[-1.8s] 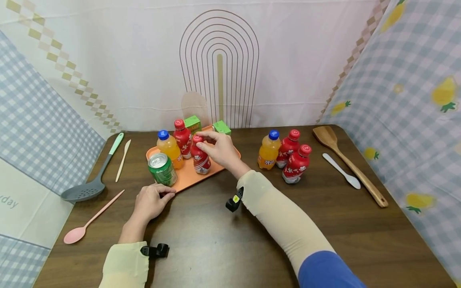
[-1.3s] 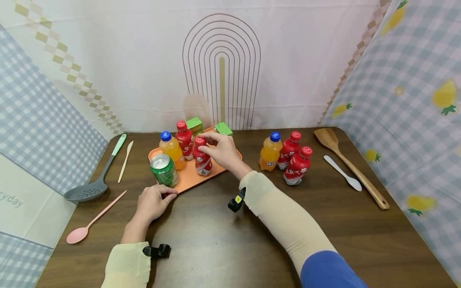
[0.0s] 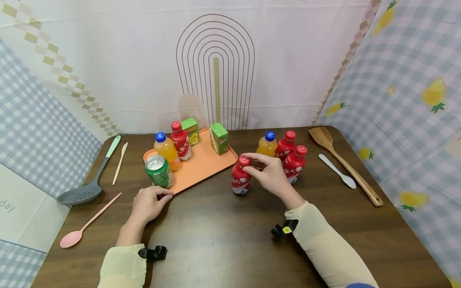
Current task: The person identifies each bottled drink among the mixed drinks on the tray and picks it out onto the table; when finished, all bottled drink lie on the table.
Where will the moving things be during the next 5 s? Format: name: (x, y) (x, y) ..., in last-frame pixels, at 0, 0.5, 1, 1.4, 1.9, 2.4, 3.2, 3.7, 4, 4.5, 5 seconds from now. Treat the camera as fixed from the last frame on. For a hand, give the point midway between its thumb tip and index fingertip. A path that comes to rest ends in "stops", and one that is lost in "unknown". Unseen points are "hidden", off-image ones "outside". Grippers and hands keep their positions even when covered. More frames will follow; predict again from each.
red drink bottle: (241, 176) (261, 173) (267, 172) (270, 171) (273, 170) (274, 170) stops
right hand: (245, 162) (267, 159) (273, 158) (276, 157) (279, 155) (281, 154) (281, 153) (280, 153) (280, 152) (281, 148) (276, 141)

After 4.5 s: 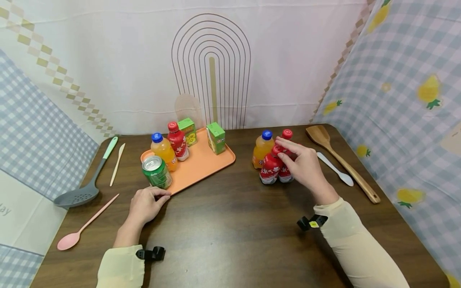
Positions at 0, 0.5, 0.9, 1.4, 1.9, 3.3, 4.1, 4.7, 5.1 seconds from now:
red drink bottle: (178, 142) (178, 142) (178, 142) (178, 142) (178, 142) (178, 142) (183, 147) (189, 152) (192, 156)
right hand: (278, 147) (272, 140) (250, 141) (215, 141) (191, 135) (173, 127) (179, 131) (184, 137) (187, 140)

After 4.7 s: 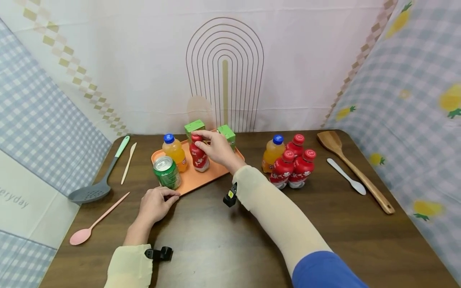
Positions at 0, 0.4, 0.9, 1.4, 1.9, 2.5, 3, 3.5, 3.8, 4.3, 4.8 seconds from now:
red drink bottle: (199, 154) (202, 157) (204, 159) (204, 160) (203, 160) (204, 160) (203, 160) (210, 166) (230, 180) (273, 190) (293, 191)
right hand: (195, 138) (198, 141) (200, 143) (201, 144) (200, 144) (200, 144) (202, 144) (210, 150) (232, 163) (281, 174) (302, 176)

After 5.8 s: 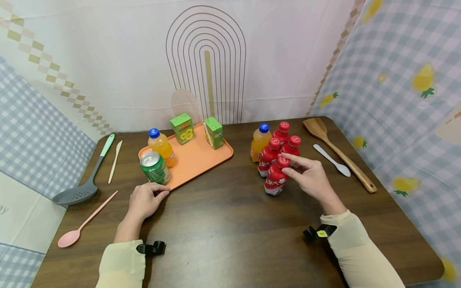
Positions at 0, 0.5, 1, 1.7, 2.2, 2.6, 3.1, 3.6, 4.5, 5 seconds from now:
right hand: (284, 163) (284, 162) (284, 160) (283, 161) (284, 159) (281, 154) (231, 159) (178, 144) (152, 135) (155, 135)

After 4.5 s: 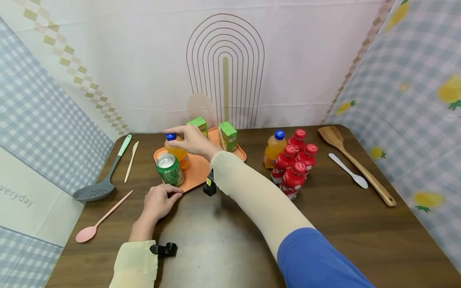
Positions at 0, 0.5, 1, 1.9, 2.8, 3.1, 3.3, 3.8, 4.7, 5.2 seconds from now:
orange soda bottle with blue cap: (176, 153) (180, 153) (191, 153) (207, 158) (240, 186) (252, 191) (259, 194) (282, 201) (318, 195) (315, 186)
right hand: (169, 137) (172, 137) (185, 138) (205, 141) (241, 169) (255, 174) (265, 177) (290, 185) (330, 179) (326, 171)

